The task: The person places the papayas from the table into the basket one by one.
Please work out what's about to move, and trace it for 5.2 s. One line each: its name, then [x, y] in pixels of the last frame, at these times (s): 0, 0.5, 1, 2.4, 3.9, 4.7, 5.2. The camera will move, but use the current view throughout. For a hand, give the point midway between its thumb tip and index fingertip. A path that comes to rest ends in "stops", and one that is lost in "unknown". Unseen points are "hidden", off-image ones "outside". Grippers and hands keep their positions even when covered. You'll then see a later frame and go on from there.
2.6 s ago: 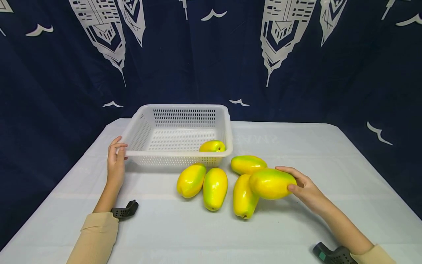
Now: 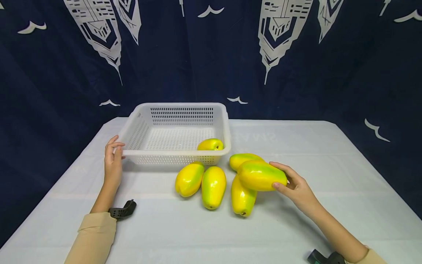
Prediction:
yellow-green papaya: [262, 176] [261, 175] [262, 175] [260, 169] [248, 158] [242, 149] [238, 145]
right hand: [276, 173] [276, 173] [276, 172] [274, 167] [261, 155] [255, 147] [251, 143]

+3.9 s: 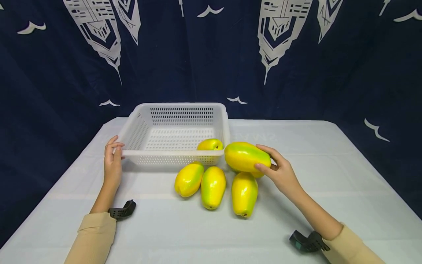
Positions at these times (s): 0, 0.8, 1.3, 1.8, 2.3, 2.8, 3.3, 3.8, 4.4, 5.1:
yellow-green papaya: [247, 158] [241, 149] [238, 145] [235, 142] [231, 139] [227, 138] [222, 138] [218, 138] [214, 138] [209, 139]
right hand: [261, 155] [255, 147] [251, 143] [247, 140] [242, 137] [237, 136] [233, 137] [229, 136] [226, 137] [221, 140]

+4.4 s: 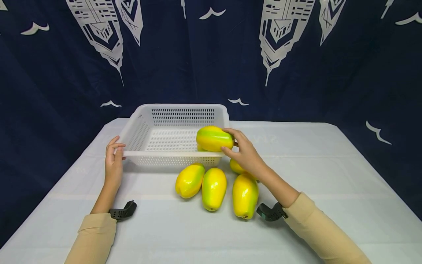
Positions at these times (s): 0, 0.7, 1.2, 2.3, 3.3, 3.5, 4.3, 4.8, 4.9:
yellow-green papaya: [215, 139] [210, 140] [200, 131] stops
right hand: [227, 138] [222, 141] [223, 145] [226, 147] [237, 149] [239, 149] [250, 156] [256, 156] [257, 156]

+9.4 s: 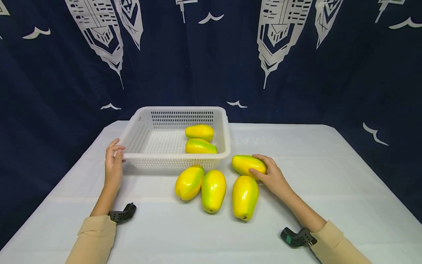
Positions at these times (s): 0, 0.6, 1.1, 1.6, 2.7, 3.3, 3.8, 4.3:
yellow-green papaya: [249, 166] [251, 165] [252, 163] hidden [254, 155] [252, 155] [251, 156] [247, 158]

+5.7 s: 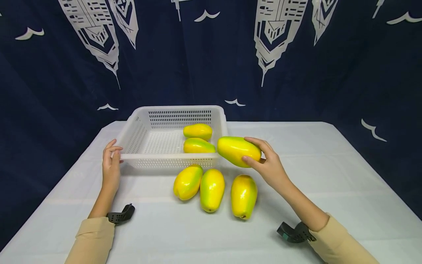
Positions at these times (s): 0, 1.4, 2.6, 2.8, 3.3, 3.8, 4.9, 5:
yellow-green papaya: [239, 151] [221, 142] [209, 141] [209, 141] [206, 140] [198, 151] stops
right hand: [248, 148] [228, 137] [216, 135] [216, 135] [214, 136] [213, 145] [218, 142] [219, 142]

